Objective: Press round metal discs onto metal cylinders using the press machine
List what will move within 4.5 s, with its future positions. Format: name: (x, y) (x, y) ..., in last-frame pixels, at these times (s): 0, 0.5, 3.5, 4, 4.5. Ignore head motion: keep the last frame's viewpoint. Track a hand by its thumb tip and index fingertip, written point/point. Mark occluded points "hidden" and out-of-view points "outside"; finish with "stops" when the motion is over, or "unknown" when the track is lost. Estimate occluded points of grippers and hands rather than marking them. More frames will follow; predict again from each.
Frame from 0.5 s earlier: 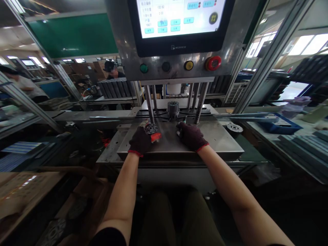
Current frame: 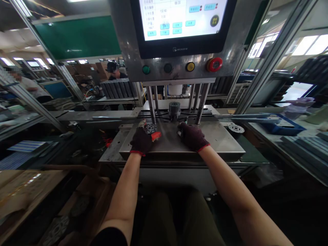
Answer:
slotted metal cylinder: (175, 110) (175, 110) (208, 126) stops
slotted metal cylinder: (150, 129) (152, 130) hidden hidden (177, 108)
dark marker pen: (180, 130) (180, 130) (201, 132) stops
right hand: (179, 133)/(179, 128) (179, 133)/(179, 127) (199, 129)/(209, 120) stops

